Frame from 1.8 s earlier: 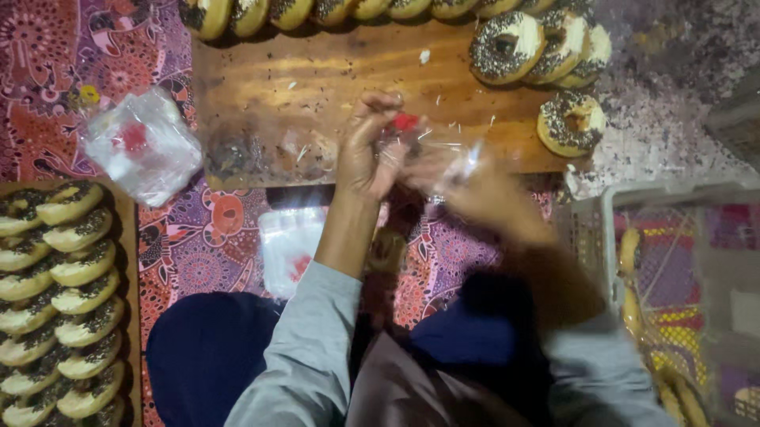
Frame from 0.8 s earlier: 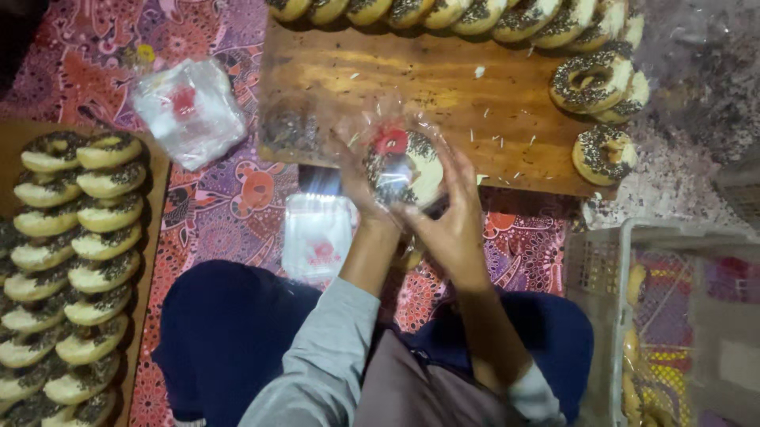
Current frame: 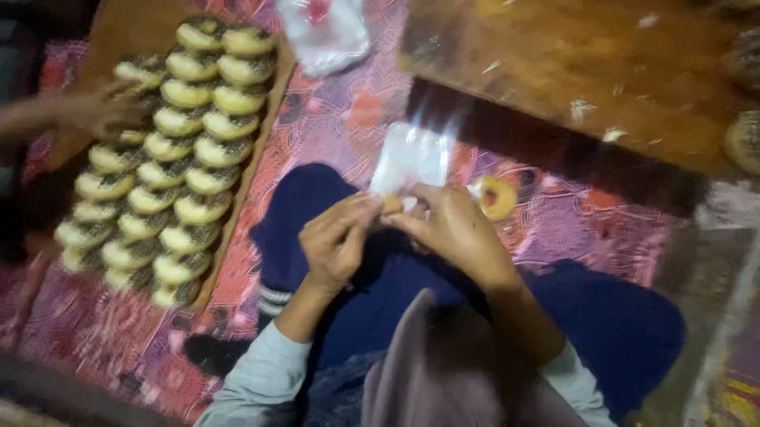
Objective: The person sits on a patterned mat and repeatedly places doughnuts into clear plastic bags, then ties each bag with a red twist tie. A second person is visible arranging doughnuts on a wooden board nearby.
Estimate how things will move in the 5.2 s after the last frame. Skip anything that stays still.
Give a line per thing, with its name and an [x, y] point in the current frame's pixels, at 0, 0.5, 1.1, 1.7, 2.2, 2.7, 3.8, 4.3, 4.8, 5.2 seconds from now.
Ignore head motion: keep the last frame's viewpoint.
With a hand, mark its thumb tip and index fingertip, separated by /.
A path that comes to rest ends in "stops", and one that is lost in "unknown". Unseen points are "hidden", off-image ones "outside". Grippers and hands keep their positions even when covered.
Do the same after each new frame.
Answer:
doughnut with chocolate sprinkles and cheese: [392, 208] [329, 275] [352, 255] [347, 249] [475, 201] [497, 215] stops
clear plastic bag with red logo: [395, 206] [327, 275] [352, 255] [347, 249] [473, 202] [496, 217] stops
doughnut with chocolate sprinkles and cheese: hidden hidden hidden hidden hidden hidden hidden hidden outside [659, 148]
clear plastic bag with red logo: [413, 163] [413, 163] [413, 163] [413, 163] [413, 163] [419, 188] [489, 185] [558, 158] [542, 130] [509, 107]
left hand: [368, 212]/[373, 204] [322, 245]/[327, 235] [310, 245]/[296, 229] [310, 247]/[312, 260] [419, 184]/[417, 172] [414, 183]/[416, 177] [464, 162]/[462, 150] [553, 157]/[542, 120] [522, 82]/[538, 80] [469, 78]/[508, 71]
right hand: [401, 220]/[406, 196] [330, 258]/[314, 238] [371, 262]/[365, 238] [378, 236]/[387, 245] [473, 204]/[503, 189] [461, 172]/[477, 153] [524, 162]/[519, 156] [538, 191]/[554, 156] [741, 134]/outside [611, 185]/[677, 128]

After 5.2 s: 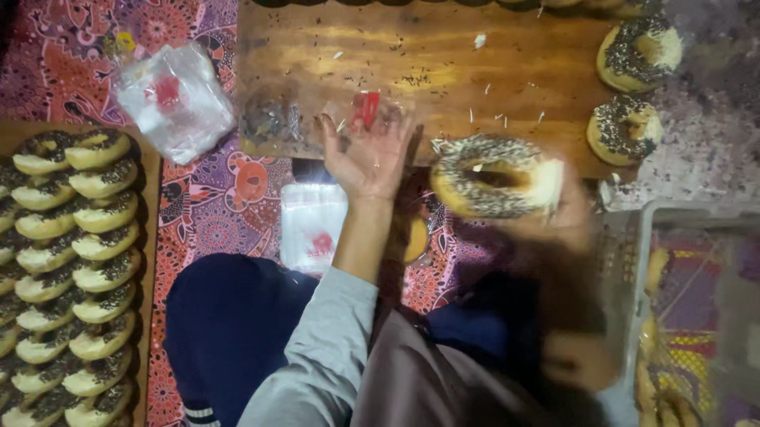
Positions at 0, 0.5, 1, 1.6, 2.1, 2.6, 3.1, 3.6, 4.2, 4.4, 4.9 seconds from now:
doughnut with chocolate sprinkles and cheese: [495, 178] [419, 207] [381, 189] [312, 265] [254, 325] [250, 339] [256, 336] [259, 350] [241, 366] [241, 370] [225, 350]
clear plastic bag with red logo: [375, 133] [347, 160] [361, 198] [295, 293] [237, 338] [241, 343] [249, 335] [243, 359] [203, 385] [203, 390] [179, 377]
small clump of grated cheese: [440, 148] [440, 148] [440, 148] [440, 148] [440, 148] [440, 148] [448, 144] [370, 199] [185, 388] hidden hidden
left hand: [322, 115]/[362, 97] [314, 142]/[319, 125] [402, 229]/[380, 189] [314, 313]/[297, 289] [202, 338]/[208, 335] [190, 348]/[193, 347] [197, 344]/[201, 342] [220, 357]/[228, 352] [228, 360]/[234, 354] [228, 364]/[233, 359] [218, 347]/[222, 336]
right hand: [483, 202]/[526, 130] [406, 238]/[447, 182] [382, 221]/[410, 179] [310, 283]/[314, 236] [304, 288]/[307, 279] [426, 220]/[421, 208] [468, 142]/[471, 132] [399, 195]/[400, 184] [256, 363]/[236, 360] [264, 365]/[237, 361] [239, 355]/[219, 352]

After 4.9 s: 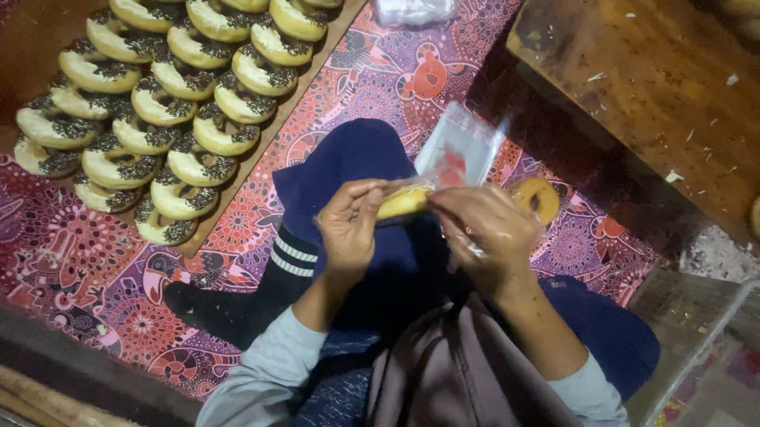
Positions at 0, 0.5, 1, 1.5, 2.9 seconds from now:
doughnut with chocolate sprinkles and cheese: [403, 202] [414, 197] [409, 203] [418, 193] [535, 209]
clear plastic bag with red logo: [404, 196] [414, 193] [408, 200] [418, 193] [535, 209]
left hand: [377, 195]/[384, 187] [383, 193]/[388, 182] [377, 178]/[383, 158] [383, 168]/[387, 170] [545, 210]/[532, 168]
right hand: [435, 213]/[429, 198] [477, 144]/[488, 119] [425, 220]/[424, 180] [460, 172]/[446, 177] [570, 208]/[556, 217]

